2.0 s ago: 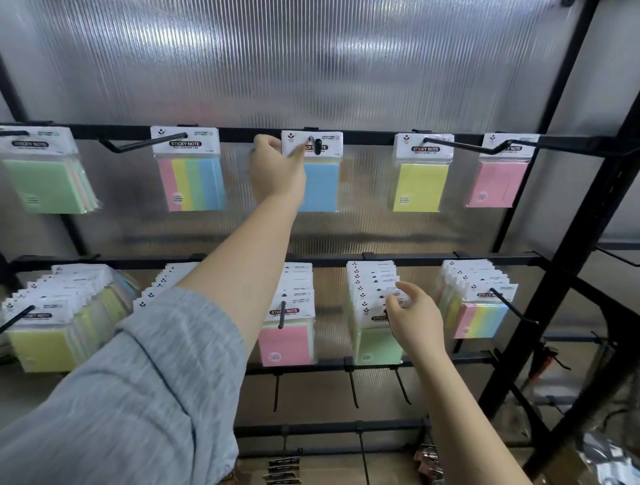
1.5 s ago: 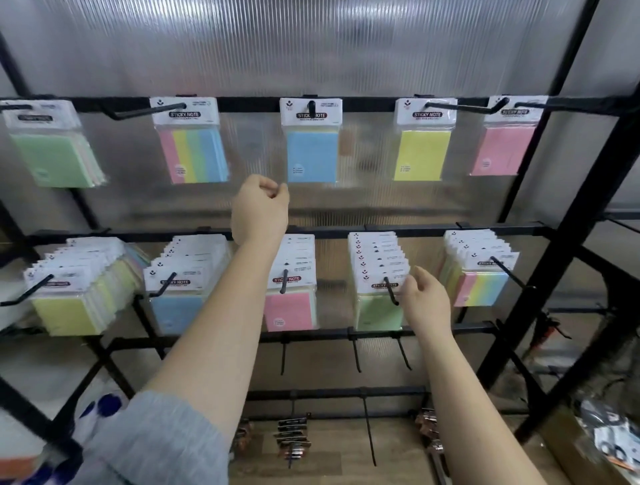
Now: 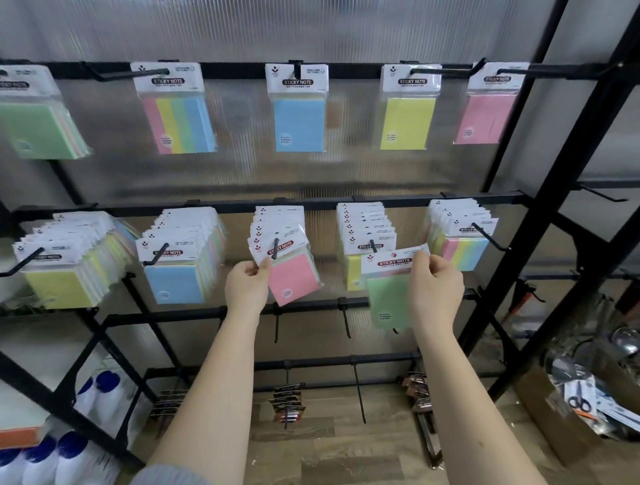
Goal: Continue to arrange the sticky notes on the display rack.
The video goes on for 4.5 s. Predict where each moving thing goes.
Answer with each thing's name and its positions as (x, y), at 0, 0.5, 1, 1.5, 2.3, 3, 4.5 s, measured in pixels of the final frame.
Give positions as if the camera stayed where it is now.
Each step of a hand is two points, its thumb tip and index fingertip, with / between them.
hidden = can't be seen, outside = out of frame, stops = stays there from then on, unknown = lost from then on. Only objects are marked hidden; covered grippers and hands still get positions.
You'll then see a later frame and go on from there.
green sticky note pack: (394, 288) (415, 277) (422, 268) (468, 287) (617, 240) (613, 225) (575, 223)
pink sticky note pack: (287, 267) (285, 283) (281, 290) (322, 258) (550, 154) (588, 121) (495, 106)
left hand: (265, 255)/(265, 266) (251, 255)/(261, 270) (247, 244)/(258, 266) (299, 212)/(301, 239) (531, 108)/(525, 145) (575, 74)/(565, 111) (456, 147)/(462, 154)
right hand: (423, 258)/(428, 280) (448, 235)/(453, 267) (466, 224)/(463, 265) (524, 250)/(499, 283) (639, 191)/outside (633, 179)/outside (608, 175)/(592, 201)

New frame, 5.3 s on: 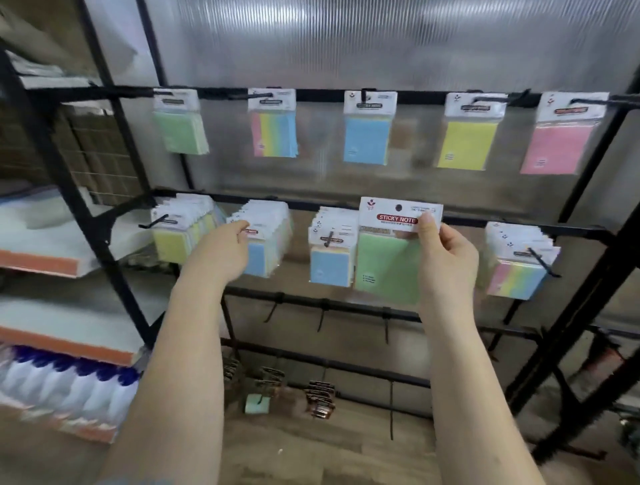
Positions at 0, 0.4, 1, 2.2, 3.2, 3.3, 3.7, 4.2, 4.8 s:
green sticky note pack: (393, 251) (279, 239) (151, 140) (157, 124) (175, 122) stops
yellow sticky note pack: (170, 237) (170, 237) (170, 237) (170, 237) (170, 237) (170, 237) (176, 241) (160, 251) (146, 247)
blue sticky note pack: (252, 251) (252, 251) (252, 251) (252, 251) (252, 251) (252, 251) (252, 251) (252, 251) (240, 257)
left hand: (241, 229)/(242, 217) (138, 247)/(145, 226) (123, 200)/(130, 190) (158, 203)/(167, 196) (150, 216)/(158, 219) (147, 224)/(157, 226) (155, 222)/(157, 228) (134, 223)/(139, 238) (112, 217)/(122, 232)
right hand: (425, 213)/(405, 241) (284, 212)/(281, 232) (148, 113)/(142, 122) (155, 91)/(152, 107) (200, 126)/(201, 130) (207, 144)/(206, 148) (242, 195)/(241, 193) (263, 235)/(277, 235) (250, 237)/(233, 248)

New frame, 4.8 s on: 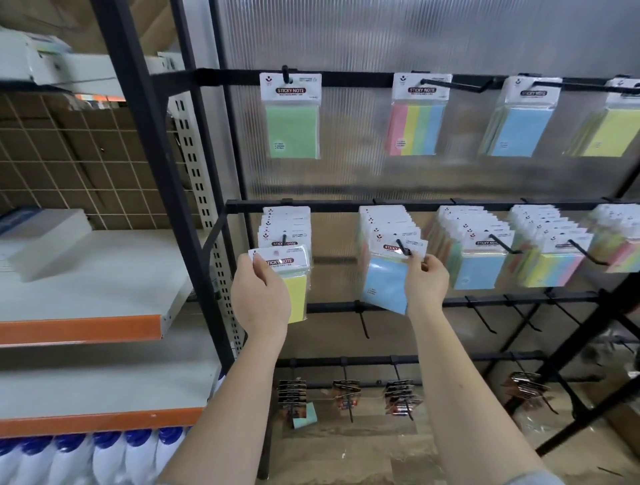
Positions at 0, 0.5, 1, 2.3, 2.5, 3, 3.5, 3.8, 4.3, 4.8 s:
yellow sticky note pack: (286, 284) (288, 271) (332, 252) (520, 222) (511, 219) (508, 218) (514, 207) (507, 202) (509, 196) (568, 183)
blue sticky note pack: (391, 276) (406, 286) (466, 308) outside outside (626, 133) (544, 126) (530, 121) stops
left hand: (251, 254)/(261, 272) (257, 235)/(263, 261) (320, 208)/(311, 238) (487, 188)/(510, 217) (476, 185)/(498, 212) (474, 182)/(495, 211) (480, 169)/(505, 198) (475, 161)/(493, 192) (482, 157)/(499, 184) (557, 145)/(553, 171)
right hand: (417, 253)/(411, 269) (445, 256)/(432, 281) (522, 274)/(496, 300) outside outside outside (583, 88)/(571, 104) (555, 91)/(572, 103) (566, 97)/(558, 97) (635, 185)/(613, 199)

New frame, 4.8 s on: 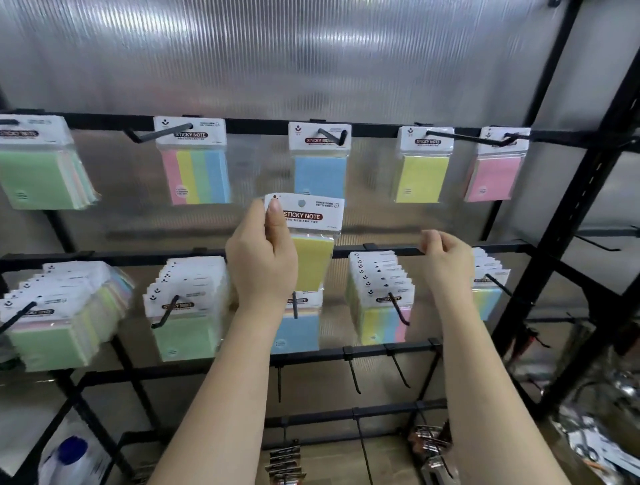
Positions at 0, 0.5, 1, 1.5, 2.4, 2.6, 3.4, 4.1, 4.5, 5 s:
yellow sticky note pack: (305, 243) (453, 245) (516, 193) (496, 183) (453, 178) (437, 170) (417, 168) stops
rainbow striped sticky note pack: (487, 295) (487, 295) (487, 295) (487, 295) (487, 295) (487, 295) (487, 295) (480, 299) (507, 312) (553, 334)
left hand: (271, 201)/(274, 231) (448, 205)/(461, 240) (516, 140)/(524, 183) (496, 131)/(502, 167) (452, 139)/(454, 163) (442, 130)/(434, 150) (415, 145)/(401, 148) (406, 251)/(406, 258) (405, 281)/(406, 287) (370, 315)/(382, 318)
right hand: (431, 235)/(418, 249) (506, 262)/(497, 246) (510, 290)/(498, 288) (505, 270)/(492, 256) (498, 267)/(486, 254) (500, 265)/(489, 253) (501, 262)/(492, 249) (509, 289)/(500, 285) (523, 293)/(531, 312) (573, 293)/(591, 319)

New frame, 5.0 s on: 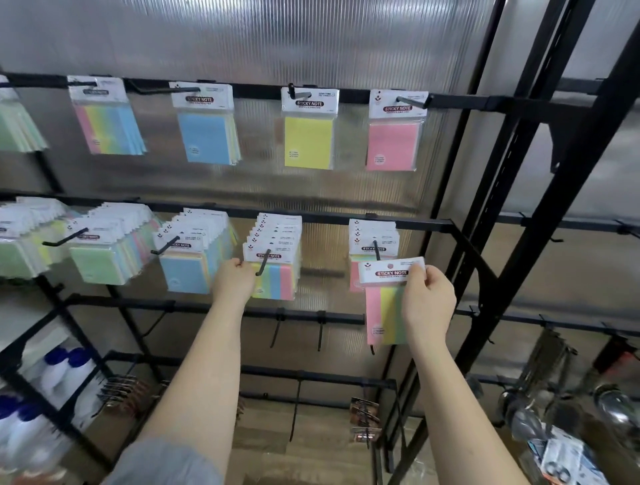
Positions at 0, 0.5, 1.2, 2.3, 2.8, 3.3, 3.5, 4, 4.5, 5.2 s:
rainbow striped sticky note pack: (389, 302) (363, 294) (350, 305) (156, 289) outside outside outside outside outside outside
rainbow striped sticky note pack: (270, 273) (271, 275) (264, 296) (94, 264) outside outside outside outside outside outside
left hand: (242, 265)/(255, 270) (255, 274)/(260, 278) (239, 264)/(253, 283) (71, 227)/(73, 254) outside outside outside outside outside outside
right hand: (422, 265)/(419, 290) (406, 264)/(397, 287) (403, 278)/(388, 299) (265, 244)/(248, 278) (148, 211)/(141, 248) (39, 122)/(29, 147) outside outside (71, 75)/(74, 106) (108, 87)/(119, 92)

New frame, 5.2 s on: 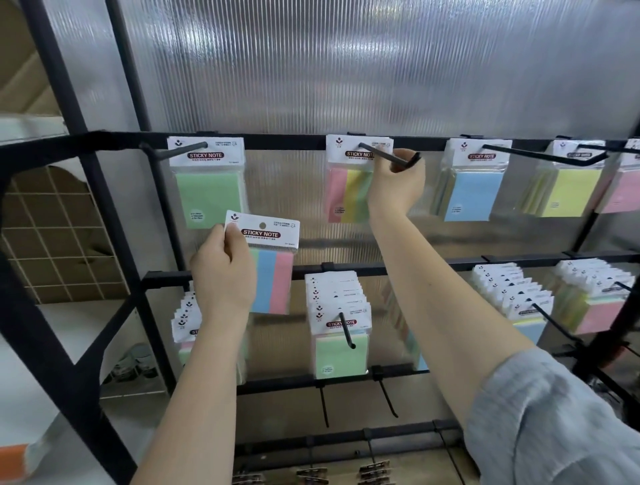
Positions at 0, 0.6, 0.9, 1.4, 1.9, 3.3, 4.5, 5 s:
rainbow striped sticky note pack: (354, 181) (322, 180) (322, 180) (322, 180) hidden hidden hidden hidden
rainbow striped sticky note pack: (264, 263) (221, 266) (229, 271) (324, 231) (414, 212) (366, 183) (359, 182) (359, 182)
green sticky note pack: (341, 345) (341, 345) (341, 345) (341, 345) (341, 345) (341, 345) (338, 351) (354, 377)
left hand: (228, 222)/(231, 257) (183, 220)/(185, 261) (196, 218)/(198, 260) (307, 163)/(298, 206) (388, 154)/(384, 195) (354, 143)/(339, 159) (214, 289)/(225, 295) (179, 320)/(177, 317)
right hand: (384, 147)/(393, 151) (345, 256)/(336, 262) (338, 281)/(330, 287) (397, 303)/(384, 301) (430, 292)/(415, 293) (418, 293)/(414, 276) (355, 328)/(365, 324) (376, 331)/(384, 366)

